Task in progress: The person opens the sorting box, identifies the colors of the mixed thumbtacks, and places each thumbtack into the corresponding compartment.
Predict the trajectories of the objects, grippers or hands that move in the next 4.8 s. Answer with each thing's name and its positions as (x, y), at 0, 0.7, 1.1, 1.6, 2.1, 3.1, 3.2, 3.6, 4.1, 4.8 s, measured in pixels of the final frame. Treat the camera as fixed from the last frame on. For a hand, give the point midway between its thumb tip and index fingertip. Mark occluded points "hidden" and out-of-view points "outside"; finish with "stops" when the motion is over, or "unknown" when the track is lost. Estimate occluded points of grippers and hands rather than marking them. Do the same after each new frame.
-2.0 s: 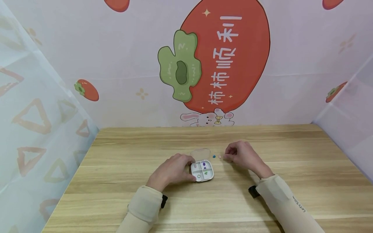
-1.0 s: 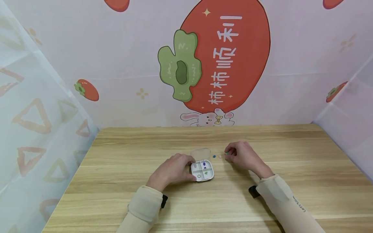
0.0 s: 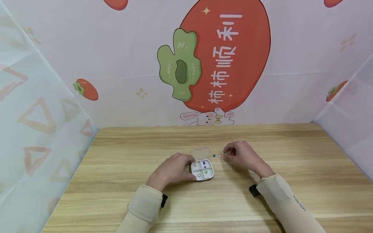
green thumbtack: (224, 154) (223, 155) (223, 154) (221, 155) (218, 157) (211, 163) (211, 164) (208, 166) (208, 167) (205, 170)
right hand: (222, 157) (220, 158) (220, 157) (218, 159) (215, 161) (208, 167) (208, 167) (205, 169) stops

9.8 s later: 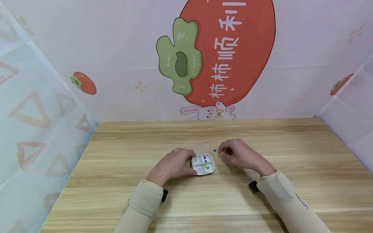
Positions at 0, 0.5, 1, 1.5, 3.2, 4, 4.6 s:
pink thumbtack: (222, 153) (223, 154) (222, 154) (222, 156) (214, 159) stops
right hand: (218, 156) (219, 158) (219, 158) (220, 159) (210, 163) stops

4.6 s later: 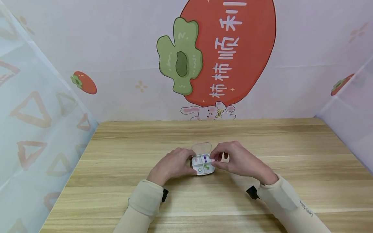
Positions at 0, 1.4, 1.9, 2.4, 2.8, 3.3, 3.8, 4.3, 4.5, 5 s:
pink thumbtack: (213, 160) (204, 159) (199, 157) (199, 157) (197, 161) stops
right hand: (209, 164) (199, 161) (195, 159) (195, 159) (195, 158) (200, 159) (213, 154) (218, 151) (216, 151) (212, 155)

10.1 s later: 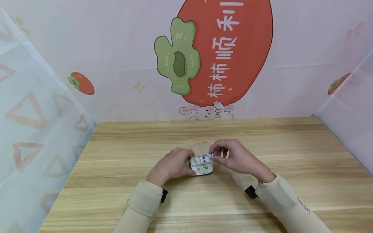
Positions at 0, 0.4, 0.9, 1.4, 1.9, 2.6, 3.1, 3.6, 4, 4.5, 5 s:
blue thumbtack: (212, 155) (212, 157) (204, 162) (203, 162) (203, 163) (198, 162) (198, 163) (198, 164) (198, 171) stops
right hand: (208, 159) (208, 161) (201, 166) (199, 166) (200, 166) (195, 165) (194, 167) (194, 168) (194, 168) (196, 164) (208, 153)

